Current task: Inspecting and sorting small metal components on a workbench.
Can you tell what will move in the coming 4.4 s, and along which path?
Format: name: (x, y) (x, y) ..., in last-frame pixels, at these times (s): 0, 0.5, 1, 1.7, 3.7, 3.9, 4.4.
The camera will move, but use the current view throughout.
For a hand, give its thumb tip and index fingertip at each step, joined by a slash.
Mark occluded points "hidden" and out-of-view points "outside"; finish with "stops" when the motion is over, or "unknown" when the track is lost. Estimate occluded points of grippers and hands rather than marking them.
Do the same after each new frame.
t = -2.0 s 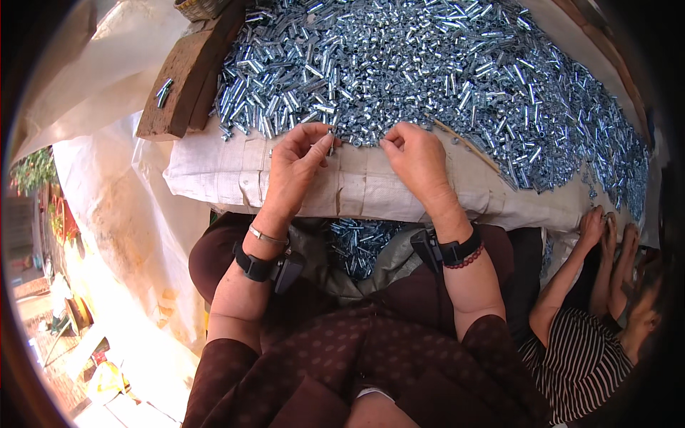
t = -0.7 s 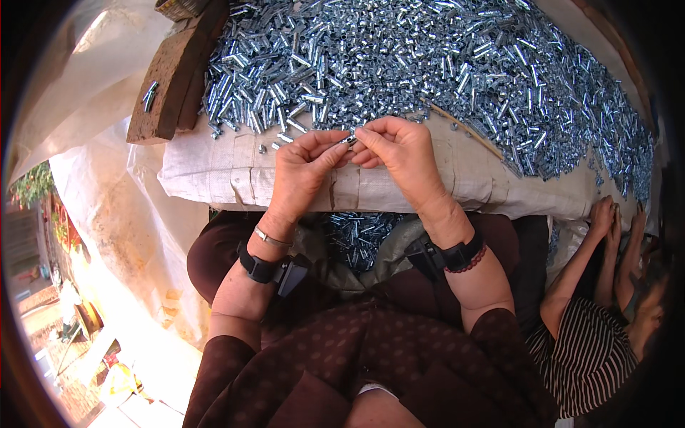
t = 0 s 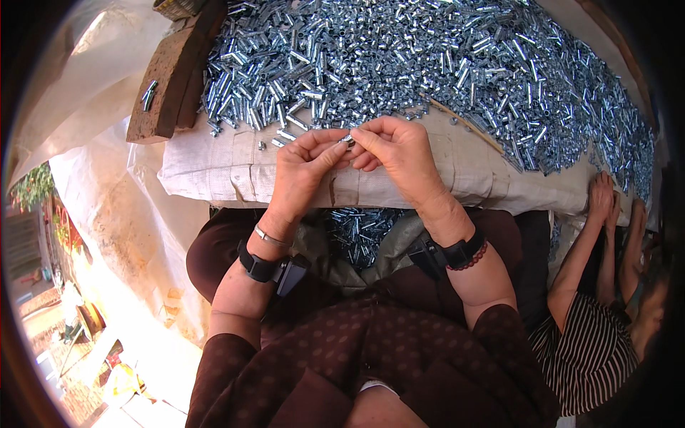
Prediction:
shiny metal sleeve: hidden hidden (307, 122) (330, 129) hidden hidden hidden
left hand: (341, 146)/(345, 136) (298, 131)/(302, 120) (303, 127)/(301, 116) (317, 131)/(329, 126) (302, 139)/(299, 131) (307, 144)/(303, 136) (318, 135)/(314, 122)
right hand: (359, 130)/(356, 136) (353, 133)/(354, 127) (354, 127)/(357, 125) (345, 120)/(344, 123) (369, 130)/(375, 127) stops

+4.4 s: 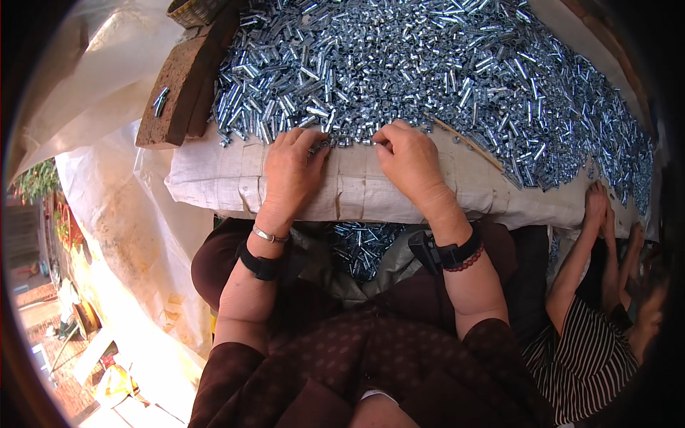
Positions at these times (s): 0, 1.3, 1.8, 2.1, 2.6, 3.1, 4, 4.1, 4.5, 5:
shiny metal sleeve: (318, 147) (341, 142) (342, 145) (344, 145) (344, 146) (342, 145) hidden hidden hidden hidden
shiny metal sleeve: hidden hidden hidden hidden hidden hidden hidden (289, 157) (294, 155) (318, 140)
left hand: (325, 151)/(322, 138) (323, 141)/(329, 136) (322, 145)/(336, 146) (324, 143)/(338, 146) (324, 145)/(340, 146) (324, 146)/(337, 147) (294, 158)/(294, 150) (293, 161)/(295, 151) (293, 162)/(292, 149) (314, 146)/(317, 139)
right hand: (380, 146)/(381, 141) (357, 138)/(356, 141) (357, 139)/(356, 140) (360, 141)/(357, 141) (359, 141)/(358, 140) (358, 144)/(356, 144) (358, 146)/(356, 140) (351, 149)/(348, 142) (345, 146)/(349, 143) (367, 146)/(374, 144)

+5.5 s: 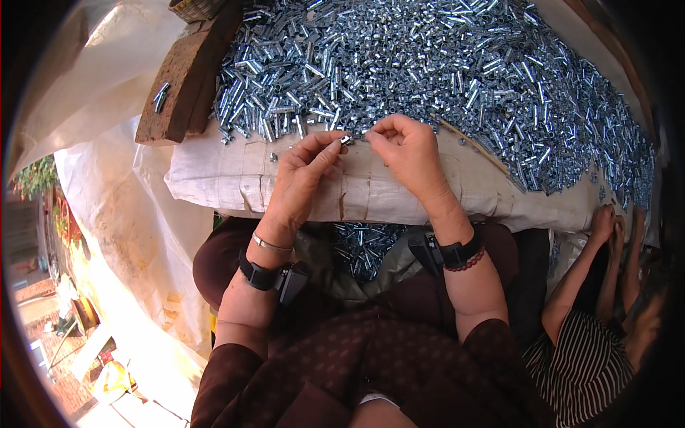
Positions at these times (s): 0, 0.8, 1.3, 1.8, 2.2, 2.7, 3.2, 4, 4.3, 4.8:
shiny metal sleeve: (345, 140) (369, 149) (369, 143) (368, 145) (364, 149) (369, 146) (364, 148) (362, 160) (369, 181) hidden
left hand: (338, 146)/(345, 139) (354, 153)/(364, 145) (355, 148)/(363, 139) (351, 149)/(362, 140) (355, 149)/(357, 142) (356, 144)/(365, 138) (355, 148)/(356, 140) (367, 167)/(362, 161) (374, 192)/(371, 180) (308, 145)/(305, 139)
right hand: (372, 137)/(373, 134) (380, 151)/(383, 150) (384, 138)/(380, 137) (383, 142)/(381, 142) (374, 150)/(372, 149) (382, 146)/(378, 147) (378, 151)/(376, 152) (370, 154)/(366, 149) (383, 146)/(383, 145) (385, 145)/(386, 143)

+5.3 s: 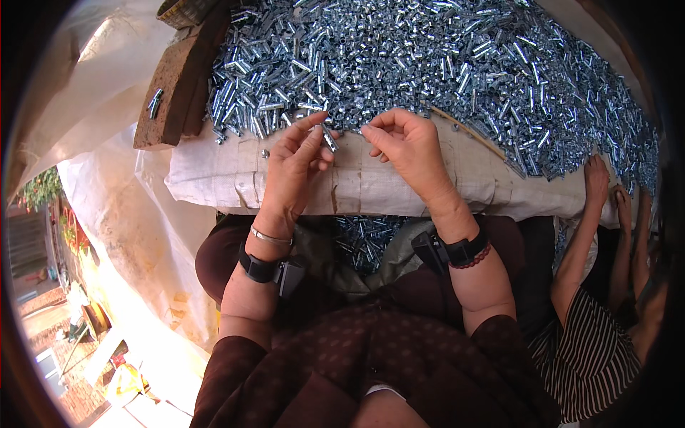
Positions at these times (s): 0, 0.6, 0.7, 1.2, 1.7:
shiny metal sleeve: (329, 139) (350, 136) (348, 138) (347, 144) (346, 147)
left hand: (320, 128)/(327, 124) (333, 140)/(341, 133) (332, 141)/(343, 135) (337, 141)/(340, 139) (354, 153)/(346, 151)
right hand: (367, 133)/(370, 130) (365, 129)/(364, 131) (364, 129)/(363, 130) (358, 142)/(359, 144) (352, 146)/(349, 134)

